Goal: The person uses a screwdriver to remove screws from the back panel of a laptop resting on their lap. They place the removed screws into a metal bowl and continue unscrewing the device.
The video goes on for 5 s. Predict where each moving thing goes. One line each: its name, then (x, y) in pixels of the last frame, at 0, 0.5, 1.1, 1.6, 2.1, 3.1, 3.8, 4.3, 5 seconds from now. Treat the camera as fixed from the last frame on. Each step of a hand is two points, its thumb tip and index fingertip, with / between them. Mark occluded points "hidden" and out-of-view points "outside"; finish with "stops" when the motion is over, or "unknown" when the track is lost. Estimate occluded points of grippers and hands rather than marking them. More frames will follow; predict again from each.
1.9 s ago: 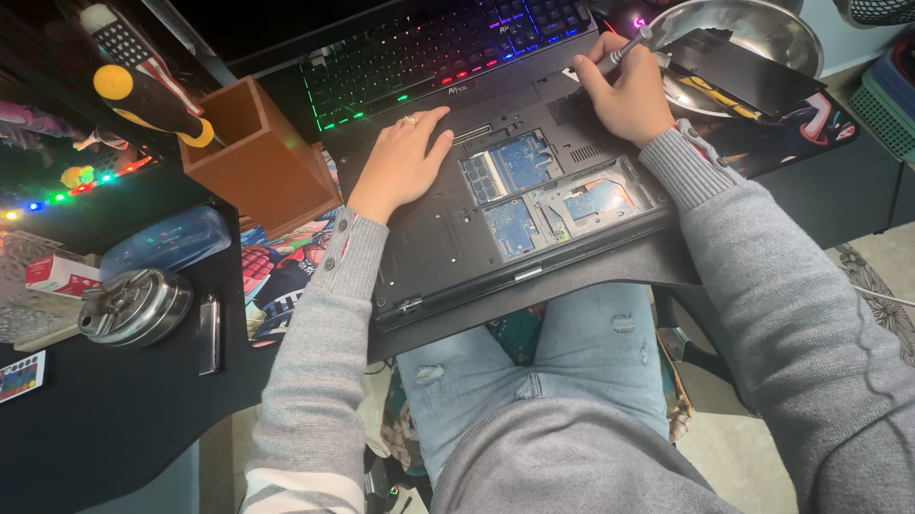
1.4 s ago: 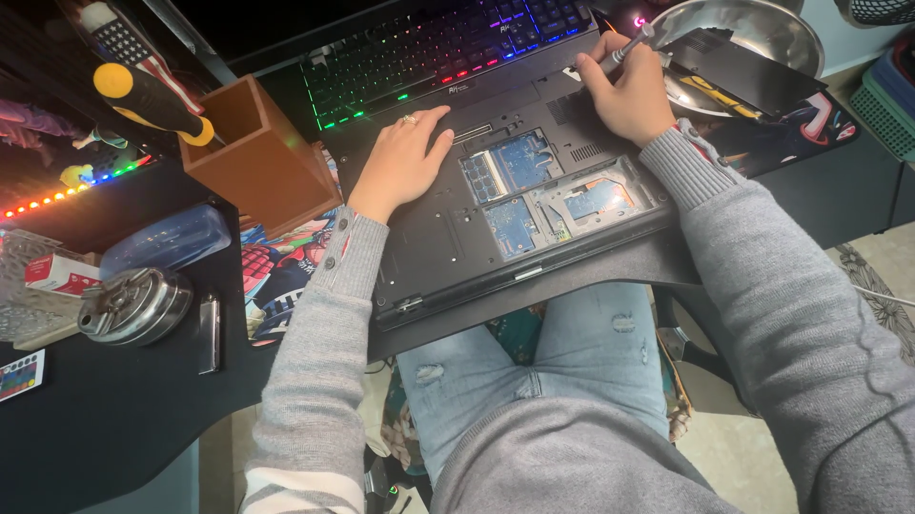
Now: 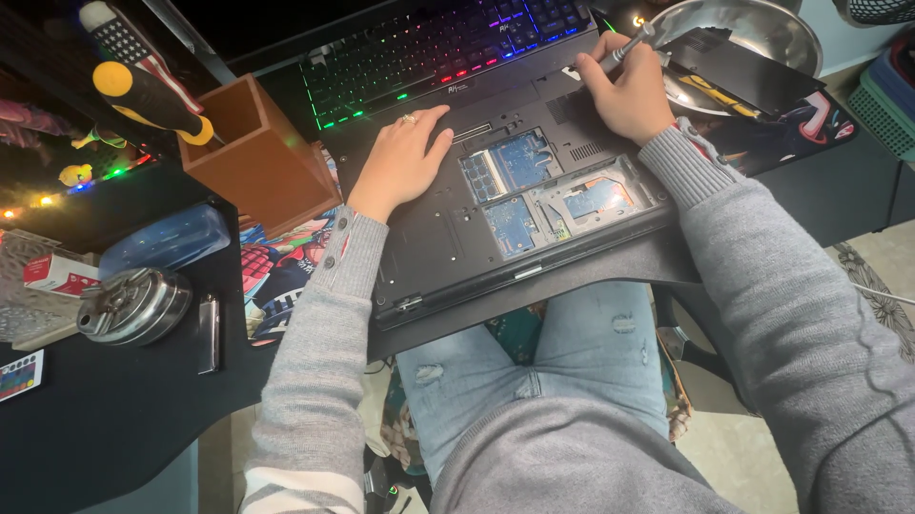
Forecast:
left hand: (446, 131)/(445, 110) (446, 132)/(446, 110) (433, 121)/(444, 107) (429, 137)/(431, 89) (432, 135)/(445, 110) stops

